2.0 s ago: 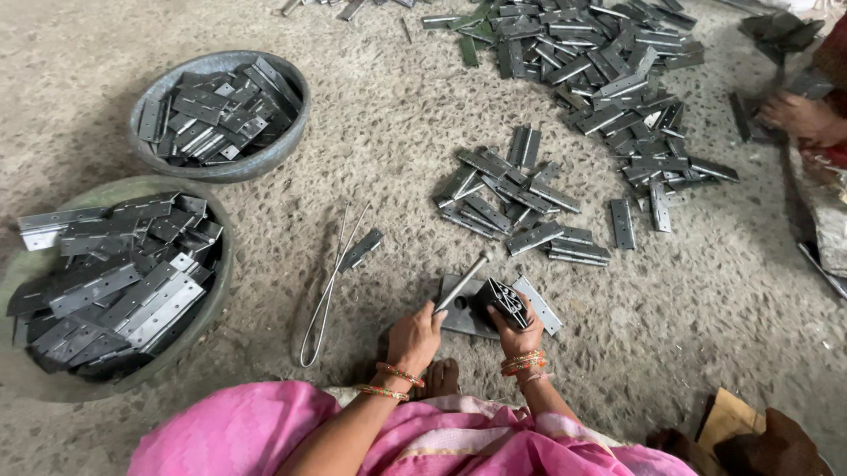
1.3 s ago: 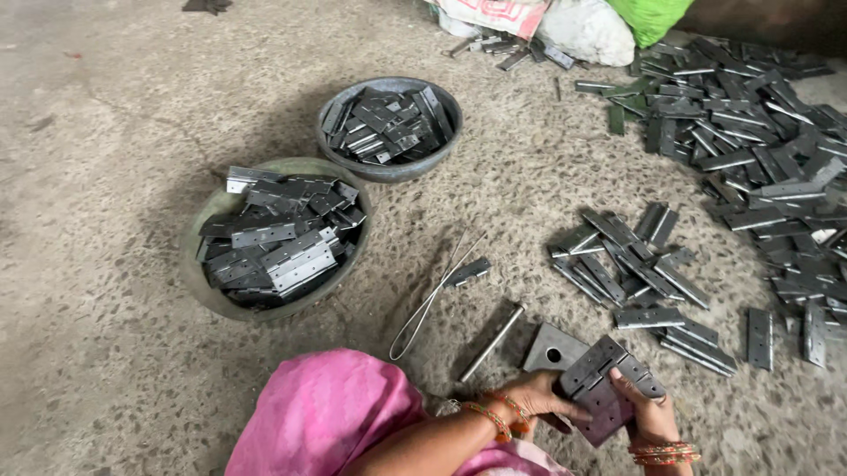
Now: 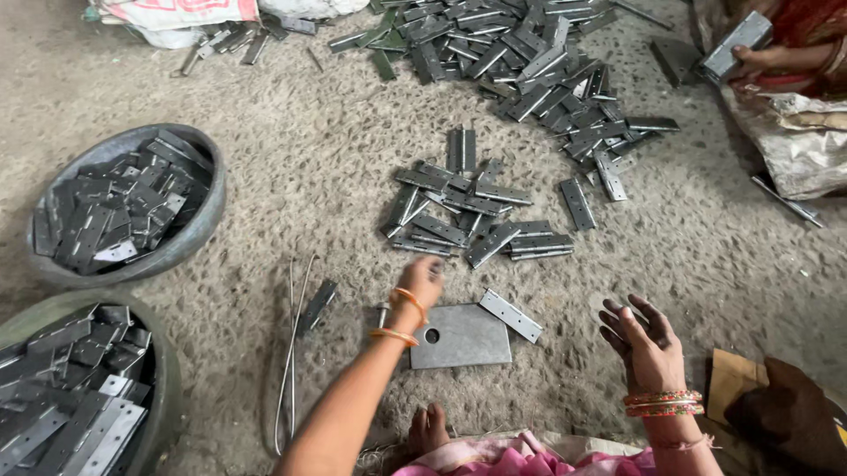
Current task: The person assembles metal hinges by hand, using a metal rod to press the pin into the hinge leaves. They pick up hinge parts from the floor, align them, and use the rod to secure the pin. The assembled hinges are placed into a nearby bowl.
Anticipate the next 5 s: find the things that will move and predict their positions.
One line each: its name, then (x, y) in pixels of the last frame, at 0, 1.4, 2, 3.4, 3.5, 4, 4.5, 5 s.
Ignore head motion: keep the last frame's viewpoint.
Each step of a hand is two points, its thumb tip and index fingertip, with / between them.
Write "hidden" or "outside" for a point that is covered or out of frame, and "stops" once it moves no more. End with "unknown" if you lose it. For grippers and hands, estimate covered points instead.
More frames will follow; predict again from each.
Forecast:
steel hinge: (510, 315) (448, 305) (456, 322) (526, 339) (523, 339) (500, 338) (502, 327) (502, 327)
left hand: (441, 271)/(441, 256) (449, 302)/(443, 317) (447, 346)/(435, 336) (495, 339)/(487, 343) (489, 336)/(491, 341) (469, 344)/(453, 321) (415, 252)/(414, 226) (421, 279)/(407, 248)
right hand: (628, 314)/(629, 298) (597, 313)/(594, 298) (508, 352)/(511, 336) (517, 346)/(514, 338) (518, 344)/(513, 338) (502, 351)/(504, 321) (507, 358)/(508, 337) (498, 365)/(498, 333)

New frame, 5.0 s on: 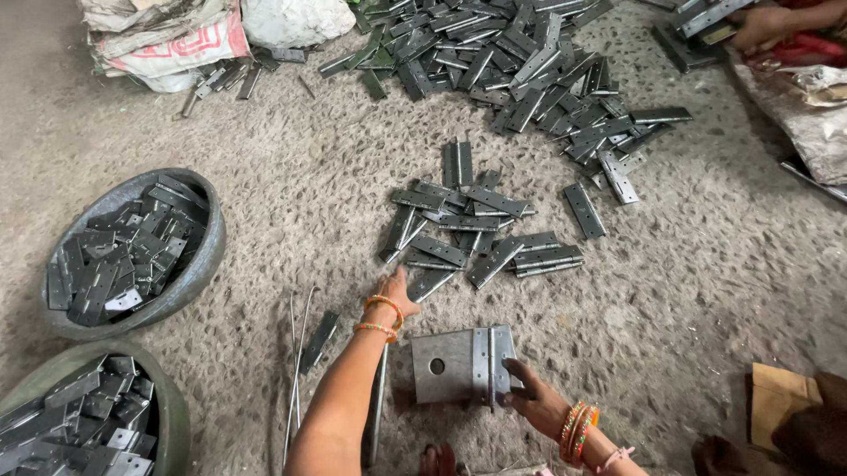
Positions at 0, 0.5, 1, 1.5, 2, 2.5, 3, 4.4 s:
steel hinge: (430, 282) (408, 299) (451, 361) (516, 369) (509, 378) (501, 373) (430, 358) (489, 373)
left hand: (420, 307)/(405, 276) (400, 314)/(400, 311) (446, 387)/(434, 372) (496, 387)/(497, 388) (481, 383)/(481, 378) (474, 367)/(474, 367) (426, 358)/(418, 362) (489, 364)/(474, 363)
right hand: (508, 397)/(507, 361) (509, 379)/(504, 352) (504, 377)/(502, 359) (506, 369)/(507, 355) (508, 376)/(503, 360) (517, 361)/(509, 347) (519, 363)/(515, 345) (513, 388)/(513, 358)

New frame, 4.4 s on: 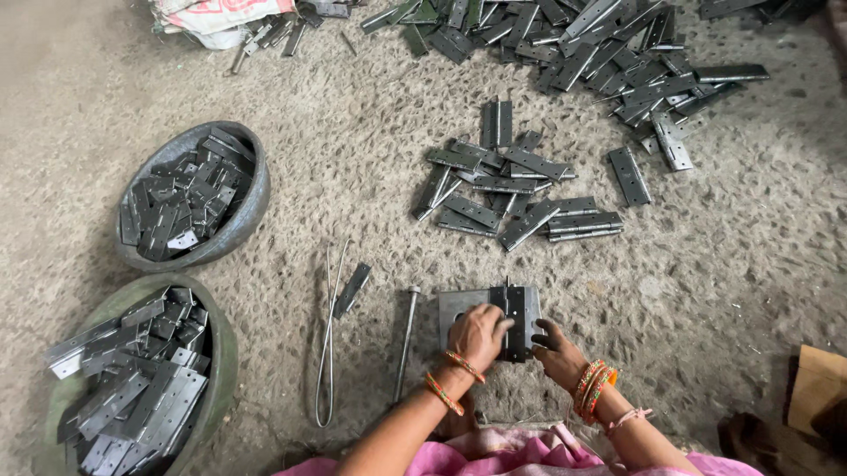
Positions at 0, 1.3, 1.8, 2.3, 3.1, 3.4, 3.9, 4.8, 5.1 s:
steel hinge: (529, 225) (358, 213) (465, 308) (530, 320) (518, 325) (522, 318) (528, 322) (537, 321) (544, 321)
steel hinge: (464, 225) (464, 225) (464, 225) (464, 225) (464, 225) (464, 225) (464, 225) (472, 241) (450, 258)
left hand: (511, 319)/(497, 317) (392, 238)/(378, 231) (467, 331)/(454, 312) (520, 338)/(517, 338) (499, 324)/(509, 327) (494, 341)/(497, 314) (460, 245)/(456, 229) (463, 262)/(450, 238) (448, 254)/(439, 252)
right hand: (534, 346)/(536, 318) (538, 331)/(540, 305) (531, 335)/(532, 312) (531, 324)/(535, 311) (535, 326)/(532, 315) (526, 344)/(529, 317) (539, 342)/(540, 315) (540, 335)/(561, 314) (541, 333)/(565, 313)

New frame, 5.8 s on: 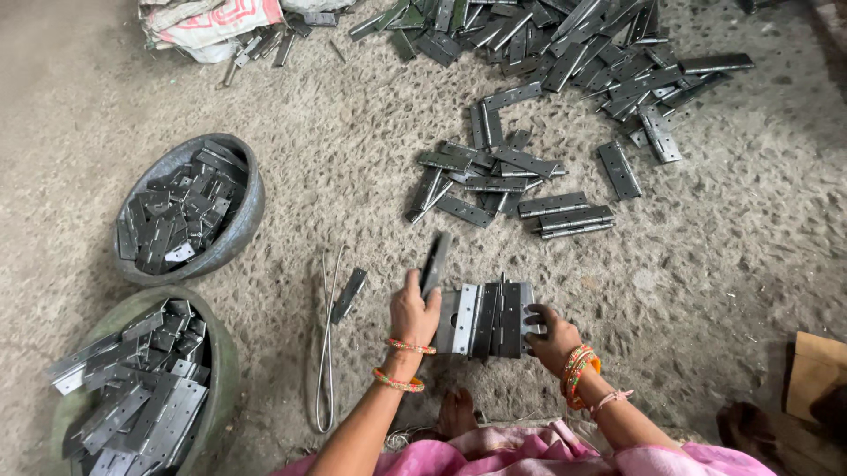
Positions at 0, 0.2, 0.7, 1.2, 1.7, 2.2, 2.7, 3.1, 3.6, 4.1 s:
steel hinge: (434, 263) (418, 266) (529, 319) (509, 320) (499, 312) stops
steel hinge: (463, 210) (463, 210) (463, 210) (463, 210) (463, 210) (463, 210) (429, 236) (403, 256) (413, 240) (435, 260)
left hand: (435, 294)/(420, 281) (432, 292)/(414, 281) (521, 345)/(502, 331) (488, 319)/(499, 320) (494, 332)/(484, 322) (479, 210)/(481, 203) (475, 232)/(479, 227) (413, 261)/(398, 258) (427, 267)/(408, 252) (441, 294)/(427, 279)
right hand: (529, 335)/(528, 310) (530, 329)/(529, 307) (526, 309)/(524, 309) (526, 309)/(518, 302) (517, 336)/(521, 320) (527, 328)/(529, 311) (526, 326)/(529, 310) (526, 322)/(528, 306) (532, 320)/(529, 303) (544, 318)/(540, 300)

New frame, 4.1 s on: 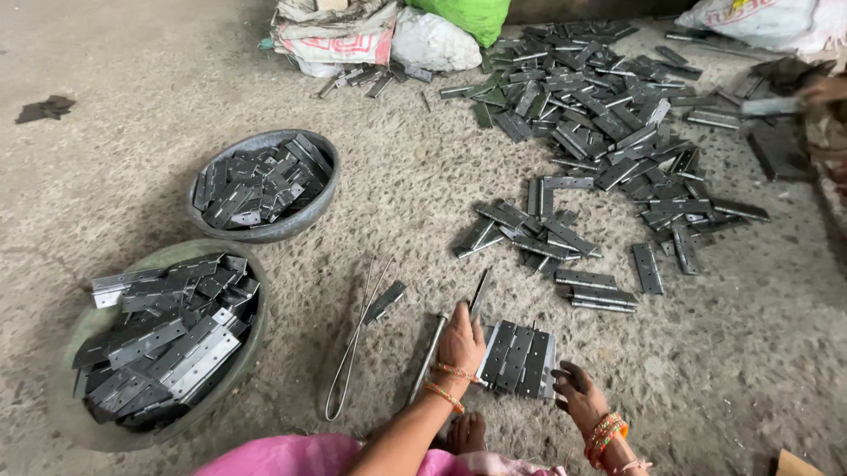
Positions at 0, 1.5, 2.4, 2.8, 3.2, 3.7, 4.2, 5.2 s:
steel hinge: (479, 294) (452, 286) (512, 363) (512, 369) hidden hidden hidden hidden
stack of nested steel hinges: hidden hidden (517, 368) (515, 370) (527, 372) (560, 374) (551, 366) (523, 364)
left hand: (477, 324)/(467, 308) (435, 284)/(443, 288) (503, 383)/(490, 369) (490, 362)/(475, 348) (518, 386)/(499, 363) (542, 397)/(524, 360) (539, 388)/(517, 359) (504, 371)/(509, 340)
right hand: (558, 375)/(556, 359) (457, 270)/(456, 269) (560, 353)/(563, 358) (554, 358)/(558, 366) (557, 354)/(556, 367) (562, 368)/(557, 369) (543, 368)/(557, 356) (503, 374)/(515, 341)

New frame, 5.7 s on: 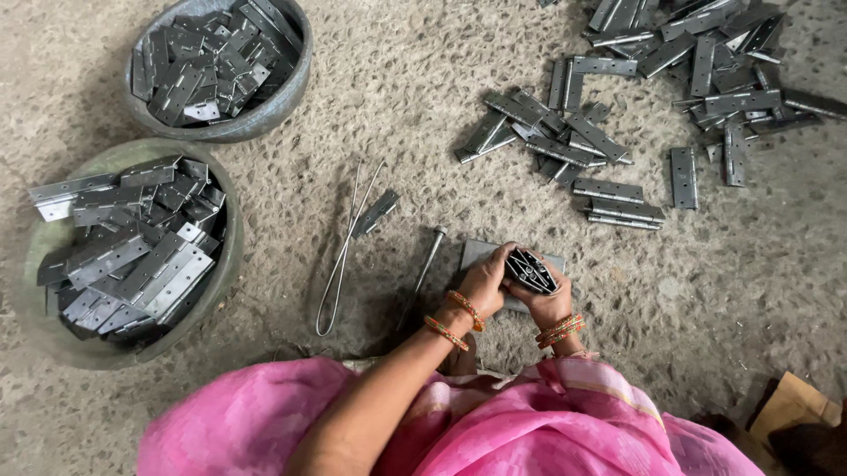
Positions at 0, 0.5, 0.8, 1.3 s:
metal rod with a flat head: (422, 276) (425, 264) (412, 259) (478, 289)
left hand: (497, 282)/(514, 243) (404, 295)/(403, 284) (408, 274)/(402, 276) (460, 299)/(458, 271)
right hand: (508, 283)/(521, 253) (498, 288)/(510, 257) stops

